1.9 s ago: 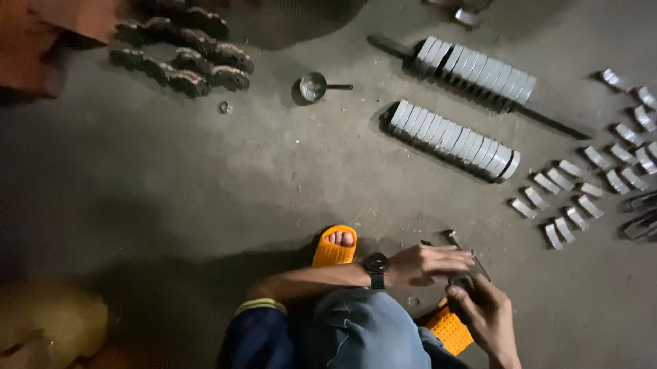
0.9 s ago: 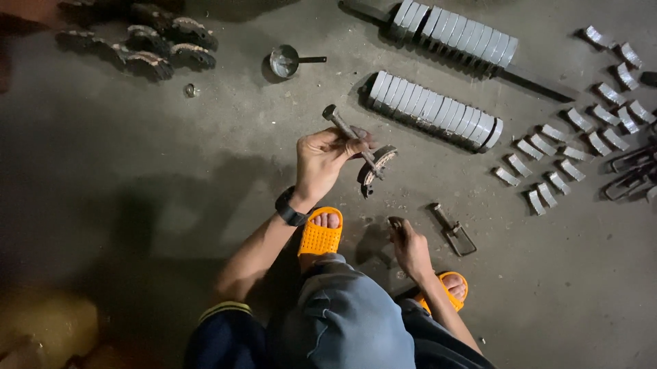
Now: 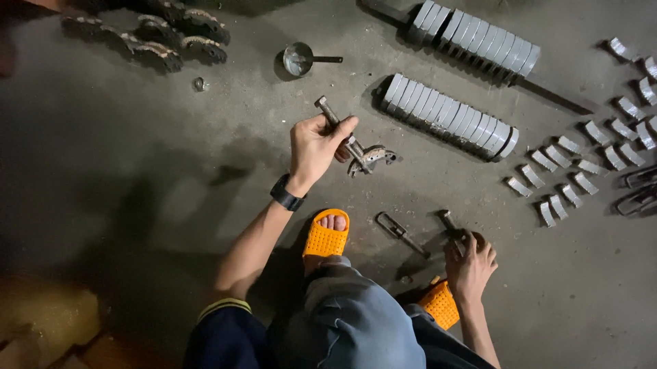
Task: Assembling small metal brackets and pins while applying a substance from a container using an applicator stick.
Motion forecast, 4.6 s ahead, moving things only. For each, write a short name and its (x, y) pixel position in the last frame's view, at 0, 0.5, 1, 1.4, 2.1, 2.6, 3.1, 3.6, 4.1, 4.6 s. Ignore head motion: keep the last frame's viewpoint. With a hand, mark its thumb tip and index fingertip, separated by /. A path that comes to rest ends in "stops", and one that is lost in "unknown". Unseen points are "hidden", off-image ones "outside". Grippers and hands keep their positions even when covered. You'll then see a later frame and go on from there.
brake shoe with screw clamp attached: (356, 150) (384, 176) (415, 203) (411, 199) outside hidden hidden hidden hidden hidden
wide steel screw clamp: (457, 232) (468, 246) (565, 307) (564, 350) (513, 279) (513, 293) stops
screw clamp with long hex bolt: hidden hidden hidden hidden hidden (639, 191) (639, 191) outside (484, 244) (347, 162)
left hand: (355, 120)/(345, 142) (377, 139)/(372, 164) (424, 166)/(400, 184) (419, 163)/(394, 180) outside outside (281, 17)/outside (370, 194)/(374, 176) (479, 269)/(478, 277) (354, 175)/(355, 176)
right hand: (448, 247)/(466, 234) (454, 259)/(459, 254) (548, 301)/(544, 278) (505, 313)/(547, 288) (500, 294)/(529, 287) (508, 345)/(525, 351) (644, 229)/(647, 233) outside (525, 234)/(508, 214) (504, 164)/(510, 166)

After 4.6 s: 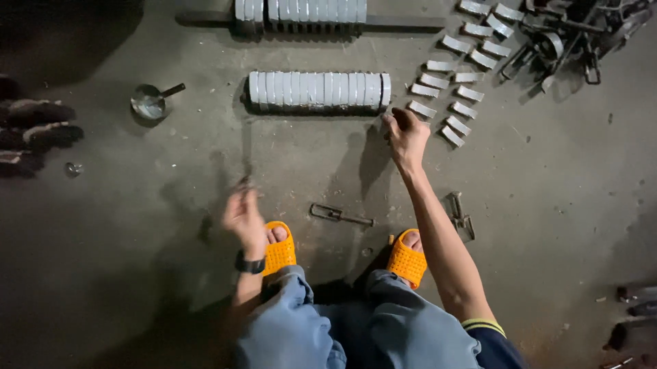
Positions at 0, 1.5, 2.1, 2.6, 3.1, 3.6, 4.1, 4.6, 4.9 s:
screw clamp with long hex bolt: (246, 179) (370, 135) (346, 169) (336, 188) (367, 159) (386, 171) (412, 203) (416, 200) (397, 180)
curved gray brake shoe: (386, 91) (342, 142) (333, 158) (314, 173) (337, 149) (356, 146) (375, 158) (375, 158) (381, 163)
small curved pale brake lining: (422, 109) (422, 109) (422, 109) (415, 124) (440, 134) (379, 185) (373, 191) (374, 192) (378, 184)
left hand: (253, 191)/(253, 192) (336, 159)/(342, 141) (324, 168)/(339, 161) (306, 179)/(322, 168) (309, 180)/(327, 156) (314, 190)/(336, 166) (336, 214)/(338, 192) (344, 206)/(345, 194) (349, 182)/(368, 182)
right hand: (384, 115)/(392, 113) (379, 152)/(376, 121) (342, 194)/(350, 155) (405, 138)/(410, 104) (440, 148)/(444, 153) (368, 219)/(383, 220) (353, 219)/(367, 219) (354, 226)/(367, 222) (372, 225)/(390, 187)

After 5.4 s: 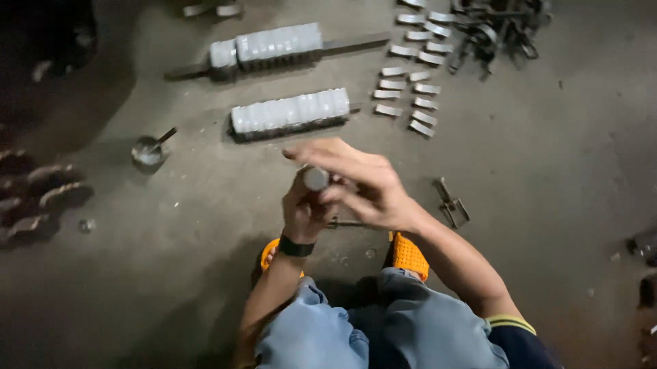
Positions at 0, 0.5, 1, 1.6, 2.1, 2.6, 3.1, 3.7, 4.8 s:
screw clamp with long hex bolt: (316, 180) (310, 189) (310, 188) (302, 205) (296, 200) (307, 165) (302, 118) (307, 148) (336, 161)
curved gray brake shoe: (307, 176) (301, 174) (299, 181) (291, 197) (287, 193) (281, 170) (279, 152) (291, 166) (311, 161)
curved dark metal strip: hidden hidden hidden hidden (503, 35) (433, 114) (296, 160) (303, 170) (318, 163)
left hand: (307, 177)/(322, 169) (292, 178)/(307, 165) (296, 185)/(302, 175) (287, 202)/(295, 192) (285, 198)/(291, 188) (282, 172)/(285, 155) (269, 149)/(274, 138) (280, 148)/(282, 161) (308, 164)/(311, 155)
right hand: (316, 192)/(301, 160) (408, 102)/(407, 74) (500, 35)/(509, 33) (532, 58)/(536, 60) (504, 48)/(501, 53) (427, 114)/(438, 111) (301, 175)/(310, 160) (302, 162)/(294, 133) (320, 183)/(334, 131)

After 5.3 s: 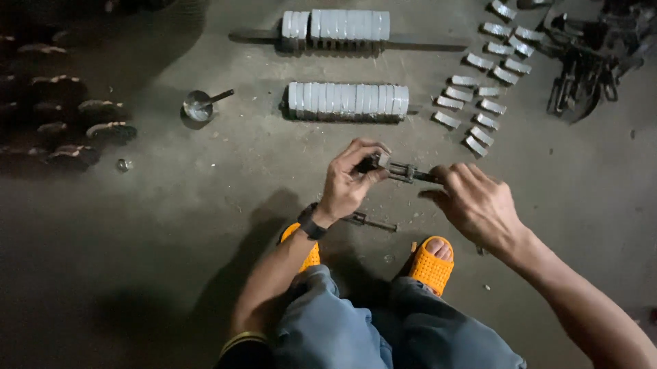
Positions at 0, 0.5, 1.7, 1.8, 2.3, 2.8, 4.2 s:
screw clamp with long hex bolt: (409, 173) (418, 187) (418, 189) (418, 190) (418, 190) (419, 186) (414, 186)
curved gray brake shoe: (376, 162) (395, 174) (401, 173) (402, 175) (401, 174) (399, 175) (396, 173)
curved dark metal strip: (383, 162) (402, 175) (409, 174) (410, 175) (409, 175) stops
left hand: (391, 171)/(389, 155) (404, 185)/(406, 171) (400, 192)/(400, 169) (399, 192)/(402, 171) (395, 189)/(406, 166) (391, 191)/(404, 168) (387, 184)/(405, 162)
right hand: (440, 186)/(436, 178) (431, 194)/(434, 206) (433, 201)/(434, 204) (435, 200)/(435, 209) (431, 201)/(434, 197) (431, 200)/(434, 198) (424, 196)/(425, 194)

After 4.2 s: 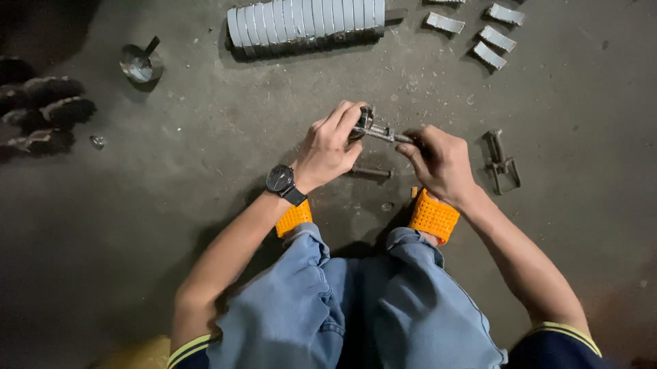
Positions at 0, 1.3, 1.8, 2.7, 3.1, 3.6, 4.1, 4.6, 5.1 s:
wide steel screw clamp: (501, 163) (501, 154) (477, 216) (433, 189) (490, 148) (471, 149) stops
screw clamp with long hex bolt: (387, 134) (334, 169) (337, 189) (338, 197) (351, 192) (391, 155) (409, 122) (389, 134) (394, 147)
curved gray brake shoe: (361, 122) (363, 134) (382, 167) (383, 172) (375, 155) (377, 123) (381, 97) (367, 111) (368, 125)
small curved pale brake lining: (369, 120) (359, 141) (370, 175) (373, 177) (378, 167) (379, 132) (388, 101) (382, 114) (377, 125)
curved dark metal strip: (372, 122) (357, 145) (367, 177) (369, 179) (378, 171) (382, 135) (390, 105) (384, 117) (379, 127)
left hand: (354, 137)/(368, 106) (351, 133)/(363, 123) (364, 186)/(380, 158) (377, 165)/(392, 158) (367, 158)/(375, 152) (381, 136)/(371, 107) (390, 135)/(369, 61) (374, 132)/(372, 103) (373, 137)/(371, 110)
right hand: (401, 146)/(404, 142) (510, 179)/(528, 154) (477, 193)/(465, 186) (440, 183)/(429, 164) (470, 152)/(475, 143) (392, 168)/(386, 179) (423, 144)/(434, 166) (418, 160)/(425, 162) (409, 162)/(423, 177)

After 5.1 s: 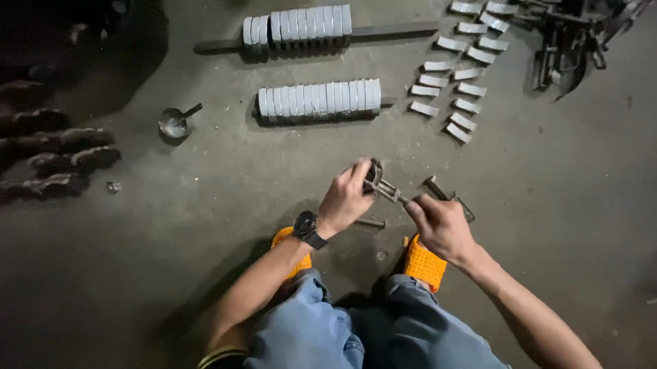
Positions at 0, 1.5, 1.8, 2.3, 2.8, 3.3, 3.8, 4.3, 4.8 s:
screw clamp with long hex bolt: (393, 194) (377, 199) (378, 198) (379, 194) (375, 199) (380, 207) (378, 211) (369, 214) (339, 209)
curved gray brake shoe: (371, 176) (357, 188) (356, 184) (355, 183) (356, 190) (358, 197) (361, 196) (351, 203) (340, 173)
small curved pale brake lining: (378, 176) (364, 187) (361, 182) (361, 182) (361, 188) (363, 195) (366, 195) (357, 201) (341, 179)
curved dark metal strip: (380, 178) (367, 189) (364, 184) (362, 184) (363, 190) (365, 196) (367, 196) (358, 203) (340, 182)
left hand: (374, 187)/(374, 164) (359, 203)/(358, 184) (360, 200)/(356, 176) (359, 198)/(354, 170) (359, 202)/(356, 177) (360, 213)/(359, 185) (355, 216)/(361, 183) (354, 218)/(350, 184) (329, 178)/(336, 173)
right hand: (407, 205)/(419, 219) (393, 209)/(406, 216) (394, 207)/(404, 211) (391, 207)/(399, 205) (390, 207)/(401, 211) (398, 217)/(405, 221) (393, 213)/(402, 235) (382, 228)/(387, 227) (392, 222)/(392, 205)

